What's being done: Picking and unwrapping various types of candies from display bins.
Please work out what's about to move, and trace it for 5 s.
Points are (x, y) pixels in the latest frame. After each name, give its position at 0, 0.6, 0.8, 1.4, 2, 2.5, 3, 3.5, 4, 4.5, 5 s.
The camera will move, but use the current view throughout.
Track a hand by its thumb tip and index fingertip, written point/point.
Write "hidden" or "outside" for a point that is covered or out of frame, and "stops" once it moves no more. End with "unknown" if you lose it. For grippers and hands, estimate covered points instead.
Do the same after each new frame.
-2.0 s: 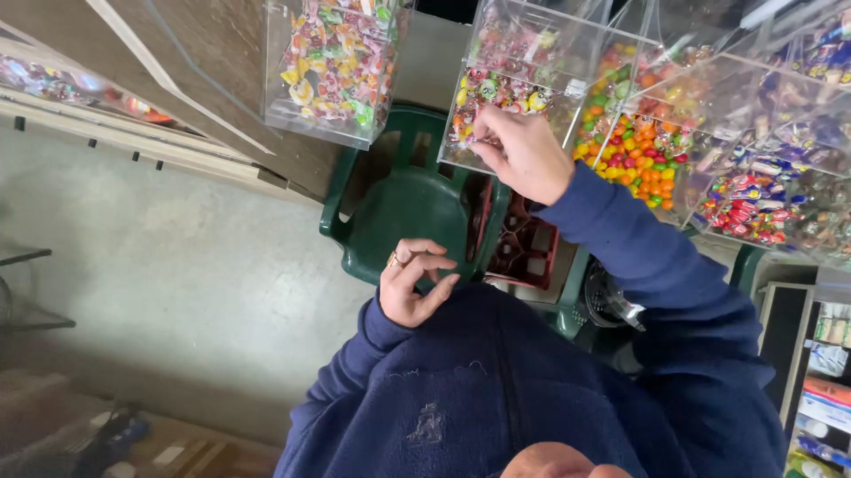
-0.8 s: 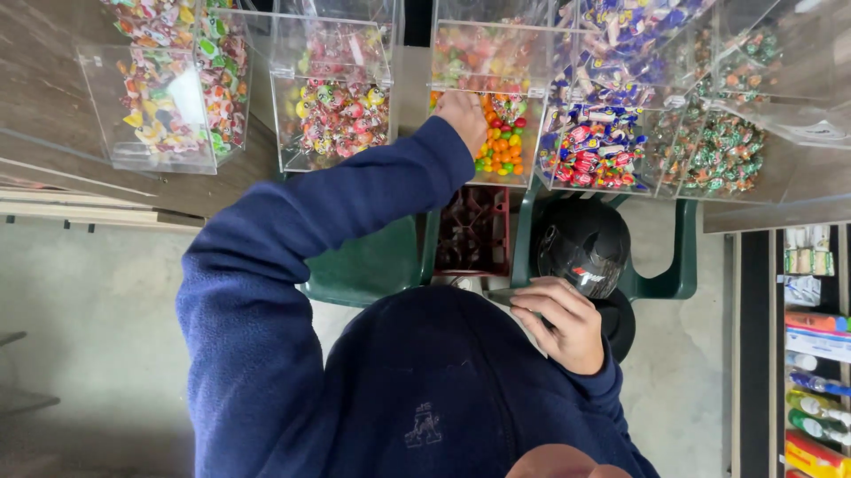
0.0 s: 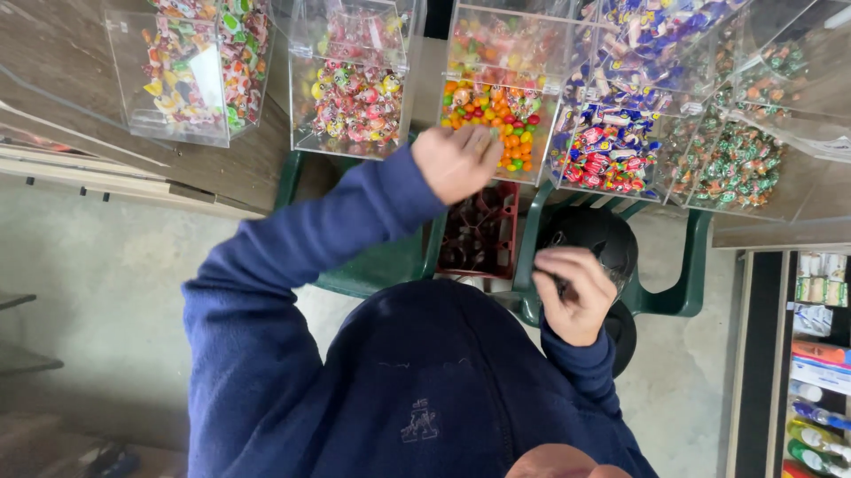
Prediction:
pale green wrapped candy: hidden (399, 184) (382, 108) hidden hidden hidden hidden hidden hidden hidden hidden
orange wrapped candy: (461, 97) hidden hidden hidden hidden (459, 229) (387, 220) hidden hidden hidden hidden
left hand: (484, 154)/(485, 146) (367, 269)/(364, 259) (366, 284)/(363, 276) (386, 289)/(386, 265) (416, 290)/(422, 267) (424, 279)/(426, 250) (377, 236)/(377, 223) (368, 118)/(362, 72) (407, 202)/(409, 168) (490, 116)/(487, 102) (487, 120)/(483, 118)
right hand: (533, 269)/(543, 258) (413, 209)/(398, 198) (395, 143)/(387, 122) (407, 199)/(380, 170) (477, 120)/(475, 105) (464, 233)/(480, 203) (433, 284)/(453, 263) (454, 286)/(467, 266) (490, 284)/(503, 276) (510, 291)/(526, 285) (513, 289)/(527, 286)

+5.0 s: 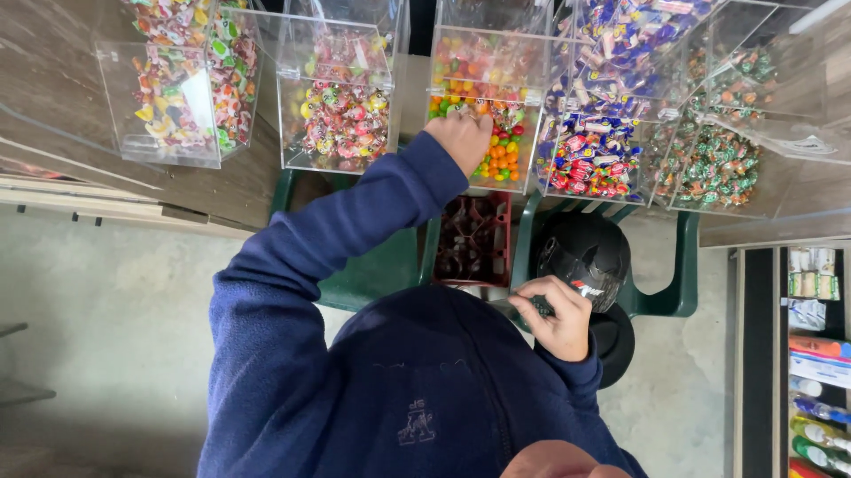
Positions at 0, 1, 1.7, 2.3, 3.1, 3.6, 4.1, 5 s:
green wrapped candy: hidden (466, 121) (466, 121) hidden hidden (450, 222) (350, 109) hidden
left hand: (474, 131)/(470, 130) (374, 297)/(366, 294) (390, 283)/(386, 274) (480, 137)/(473, 131) (475, 141)/(472, 139) (428, 230)/(426, 217) (353, 292)/(348, 290) (396, 283)/(394, 270)
right hand: (512, 296)/(525, 292) (378, 156)/(380, 146) (413, 241)/(388, 209) (515, 296)/(520, 287) (516, 284)/(521, 276) (448, 224)/(458, 210) (362, 152)/(348, 128) (528, 151)/(524, 123)

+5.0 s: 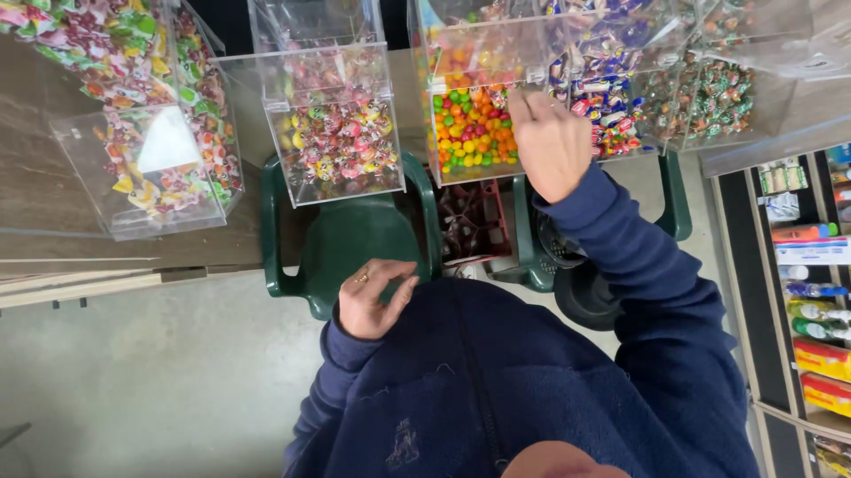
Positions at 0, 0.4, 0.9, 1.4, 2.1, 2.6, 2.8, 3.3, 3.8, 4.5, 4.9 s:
lime green wrapped candy: hidden hidden (465, 297) (449, 296) (394, 213) (373, 172) (364, 155) (358, 194) hidden hidden hidden
red wrapped candy: hidden hidden (459, 282) (432, 288) hidden hidden hidden (314, 267) (423, 285) hidden hidden
left hand: (411, 277)/(407, 264) (436, 285)/(432, 270) (458, 293)/(461, 274) (439, 297)/(438, 284) (384, 212)/(388, 202) (321, 139)/(320, 136) (306, 170)/(307, 167) (321, 277)/(319, 257) (427, 294)/(422, 277) (312, 182)/(317, 156) (471, 176)/(471, 154)
right hand: (523, 119)/(515, 90) (515, 139)/(507, 118) (485, 291)/(484, 284) (462, 277)/(463, 272) (407, 195)/(401, 192) (325, 173)/(297, 135) (362, 160)/(351, 139) (358, 202)/(351, 187) (434, 279)/(428, 268) (491, 294)/(487, 287) (522, 282)/(521, 274)

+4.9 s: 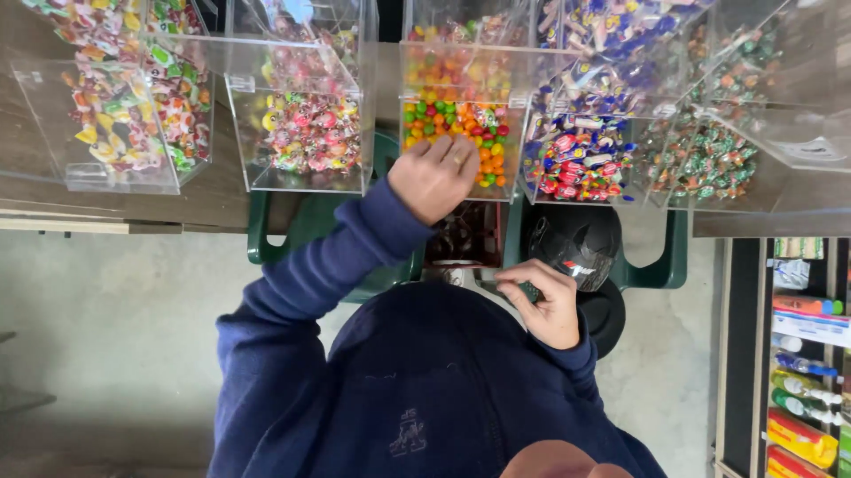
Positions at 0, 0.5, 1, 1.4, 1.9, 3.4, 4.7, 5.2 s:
orange wrapped candy: hidden hidden (417, 179) (266, 136) (285, 121) (285, 121) (285, 121) hidden
left hand: (463, 171)/(466, 149) (491, 129)/(488, 117) (397, 192)/(395, 187) (278, 167)/(260, 140) (335, 224)/(331, 202) (372, 266)/(370, 252) (392, 281)/(387, 272) (398, 288)/(395, 251)
right hand: (503, 284)/(503, 275) (523, 268)/(521, 261) (512, 272)/(506, 266) (479, 284)/(473, 278) (507, 185)/(494, 172) (401, 275)/(412, 269) (453, 136)/(449, 112) (417, 286)/(411, 275)

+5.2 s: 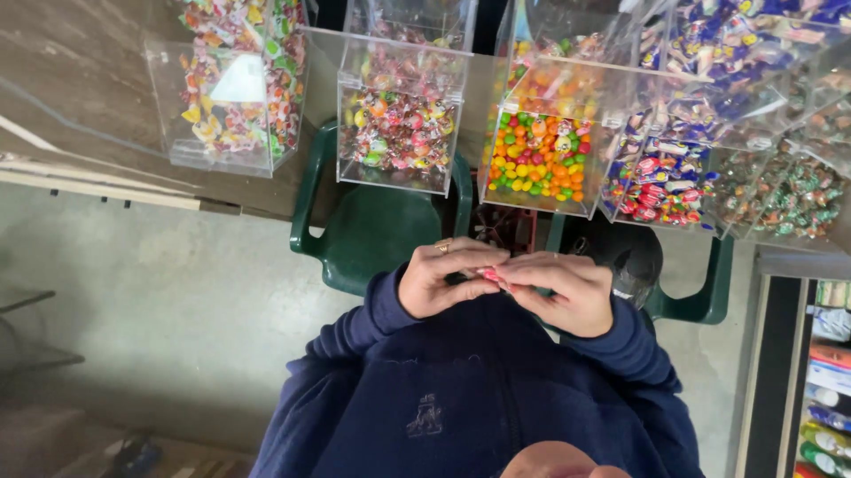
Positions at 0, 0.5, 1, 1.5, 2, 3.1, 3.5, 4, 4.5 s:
red wrapped candy: (491, 275) (393, 137) hidden hidden hidden hidden hidden hidden hidden
left hand: (490, 289)/(495, 252) (392, 151)/(394, 130) (403, 152)/(418, 133) (438, 122)/(437, 72) (442, 181)/(448, 132) (402, 147)/(412, 124) (423, 140)/(432, 88) (407, 259)/(456, 213) (449, 283)/(480, 257)
right hand: (507, 290)/(507, 277) (502, 288)/(508, 267) (524, 294)/(526, 276) (546, 232)/(546, 218) (541, 144)/(541, 135) (506, 265)/(520, 262) (518, 267)/(520, 256) (563, 177)/(543, 151) (575, 179)/(561, 162)

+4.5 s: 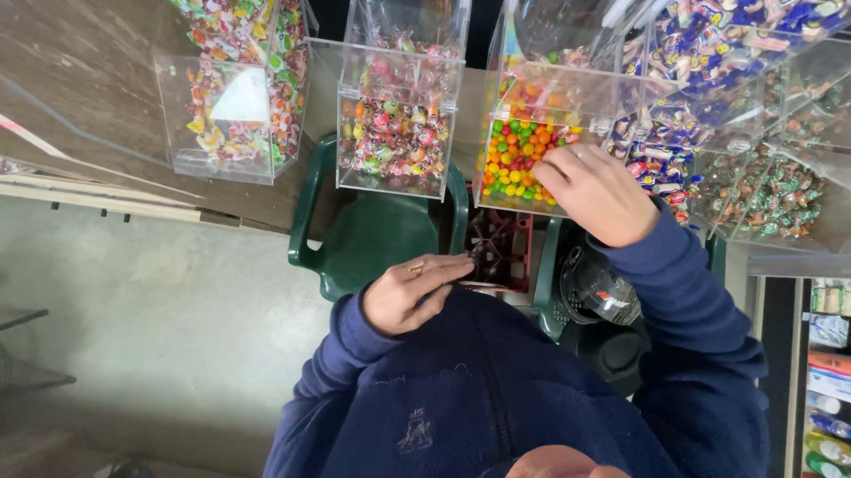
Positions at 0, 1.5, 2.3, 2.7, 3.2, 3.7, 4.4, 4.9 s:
left hand: (439, 292)/(468, 265) (495, 207)/(502, 194) (541, 163)/(537, 155) (519, 193)/(507, 168) (385, 147)/(406, 117) (427, 247)/(451, 217) (465, 295)/(480, 275) (481, 268)/(490, 254)
right hand: (557, 187)/(542, 172) (538, 292)/(546, 287) (567, 295)/(579, 288) (552, 296)/(563, 288) (517, 299)/(524, 291) (569, 234)/(564, 218) (561, 140)/(567, 130) (556, 179)/(551, 163)

